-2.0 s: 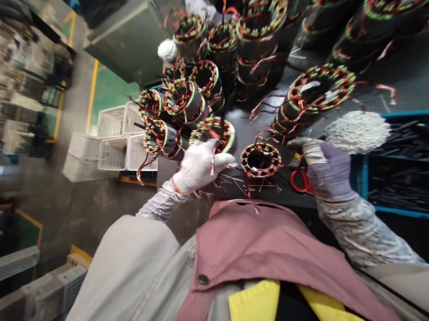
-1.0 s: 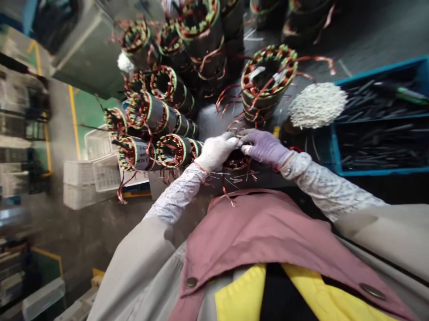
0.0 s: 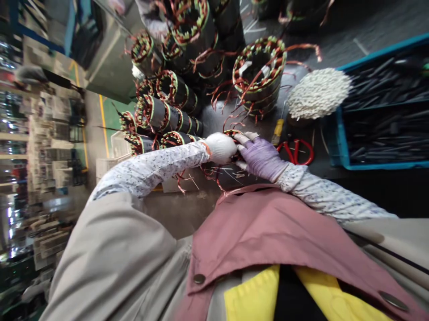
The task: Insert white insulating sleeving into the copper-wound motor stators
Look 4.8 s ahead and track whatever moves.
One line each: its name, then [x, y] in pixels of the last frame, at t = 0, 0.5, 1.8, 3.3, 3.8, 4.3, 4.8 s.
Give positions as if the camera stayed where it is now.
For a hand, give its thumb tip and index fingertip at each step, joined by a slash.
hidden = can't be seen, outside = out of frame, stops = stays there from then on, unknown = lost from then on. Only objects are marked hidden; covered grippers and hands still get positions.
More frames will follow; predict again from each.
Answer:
small copper-wound stator: [233, 145] hidden [210, 157] [238, 150] [245, 154] [241, 150] [239, 149]
small bunch of white sleeves: hidden hidden [204, 191] [241, 157] [255, 146] [255, 153] hidden
left hand: [230, 158]/[231, 154] [249, 147]/[247, 153] [205, 197]/[209, 199] [242, 141]/[243, 146] [246, 152]/[254, 143] [256, 150]/[250, 153] [242, 151]/[239, 155]

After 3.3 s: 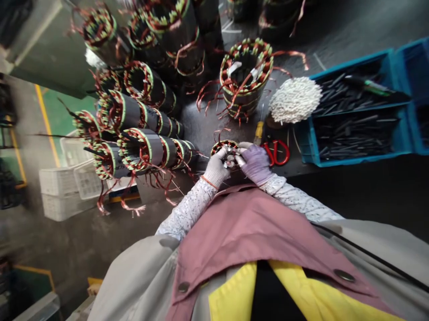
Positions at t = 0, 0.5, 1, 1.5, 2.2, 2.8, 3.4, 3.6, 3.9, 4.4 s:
small copper-wound stator: [226, 155] [234, 159] [229, 155] [226, 154] [227, 154] [230, 156] [223, 155] [224, 154] [197, 118] [189, 116]
small bunch of white sleeves: [229, 161] [242, 150] [243, 158] hidden hidden hidden [222, 166] [215, 190] [212, 191] [219, 166]
left hand: [229, 145]/[231, 151] [234, 157]/[240, 147] [244, 154]/[238, 158] [230, 156]/[226, 160] [233, 164]/[230, 165] [225, 157]/[226, 158] [226, 169]/[226, 171] [218, 193]/[220, 191] [214, 196]/[217, 195] [221, 168]/[223, 167]
right hand: [237, 155]/[236, 152] [244, 158]/[243, 151] [243, 160]/[244, 161] [228, 165]/[226, 162] [235, 167]/[231, 155] [256, 143]/[246, 139] [230, 169]/[226, 163] [223, 168]/[225, 165] [196, 137]/[201, 130] [213, 136]/[210, 131]

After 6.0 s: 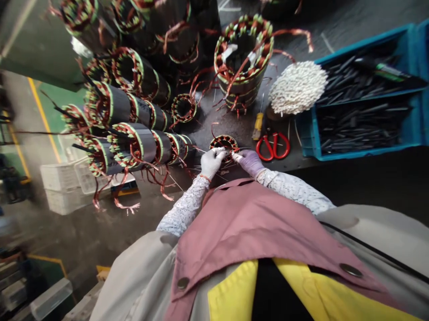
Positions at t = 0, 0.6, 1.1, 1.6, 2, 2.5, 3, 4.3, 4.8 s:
small copper-wound stator: [224, 151] [225, 152] [225, 151] [225, 153] [220, 152] [189, 106] [178, 106] stops
stack of stators with white tags: [242, 60] [242, 60] [242, 60] [242, 60] [242, 60] [242, 60] [242, 60] [242, 60] [244, 70]
small bunch of white sleeves: [225, 154] [235, 160] [237, 158] [224, 157] [214, 155] [210, 169] [206, 187] hidden hidden
left hand: [224, 153]/[223, 154] [234, 163]/[231, 149] [235, 154]/[235, 157] [225, 146]/[226, 144] [215, 155]/[218, 155] [211, 181]/[213, 183] [210, 188]/[211, 188] [290, 64]/[292, 62] [232, 79]/[245, 77]
right hand: [229, 153]/[234, 161] [250, 149]/[246, 149] [241, 156]/[239, 157] unknown

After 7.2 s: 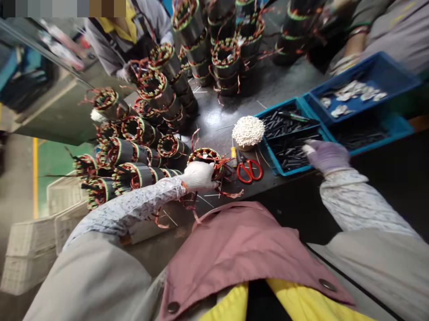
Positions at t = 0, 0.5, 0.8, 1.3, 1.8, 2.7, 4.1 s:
small bunch of black sleeves: [305, 152] [235, 160] [236, 162] [234, 163] [233, 162] [228, 166] [236, 166]
right hand: [299, 148]/[299, 148] [235, 159]/[234, 156] [238, 159]/[240, 156] [233, 160]/[239, 162] [231, 158]/[234, 156] [231, 163]/[232, 167] [247, 163]/[245, 167]

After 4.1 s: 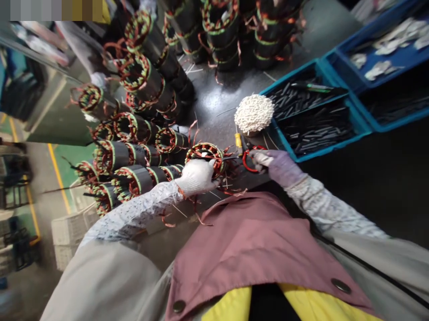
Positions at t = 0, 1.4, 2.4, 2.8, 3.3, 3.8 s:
small bunch of black sleeves: [240, 158] [231, 159] hidden hidden hidden hidden
small bunch of black sleeves: hidden hidden [310, 140] [246, 160] [234, 156] [228, 163]
left hand: [219, 179]/[210, 167] [216, 181]/[208, 172] [211, 181]/[204, 172] [209, 184]/[205, 176] [209, 184]/[204, 178] [207, 186]/[205, 180]
right hand: [252, 154]/[251, 158] [233, 157]/[229, 154] [312, 137]/[320, 136] [252, 156]/[251, 157] [232, 152]/[231, 154] [224, 162]/[234, 166]

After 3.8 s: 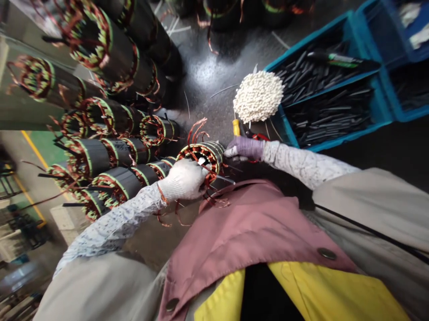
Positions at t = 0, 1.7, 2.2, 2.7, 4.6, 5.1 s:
stack of stators with white tags: [200, 163] [202, 160] [203, 159] [200, 159] [185, 187] [185, 187]
small bunch of black sleeves: [225, 157] [255, 150] [234, 151] [230, 151] hidden hidden
left hand: [202, 185]/[200, 176] [206, 182]/[194, 174] [203, 186]/[192, 179] [202, 188]/[193, 178] [73, 197]/[78, 201] unknown
right hand: [220, 156]/[231, 160] [262, 143]/[258, 147] [232, 150]/[234, 150] [230, 152]/[227, 151] unknown

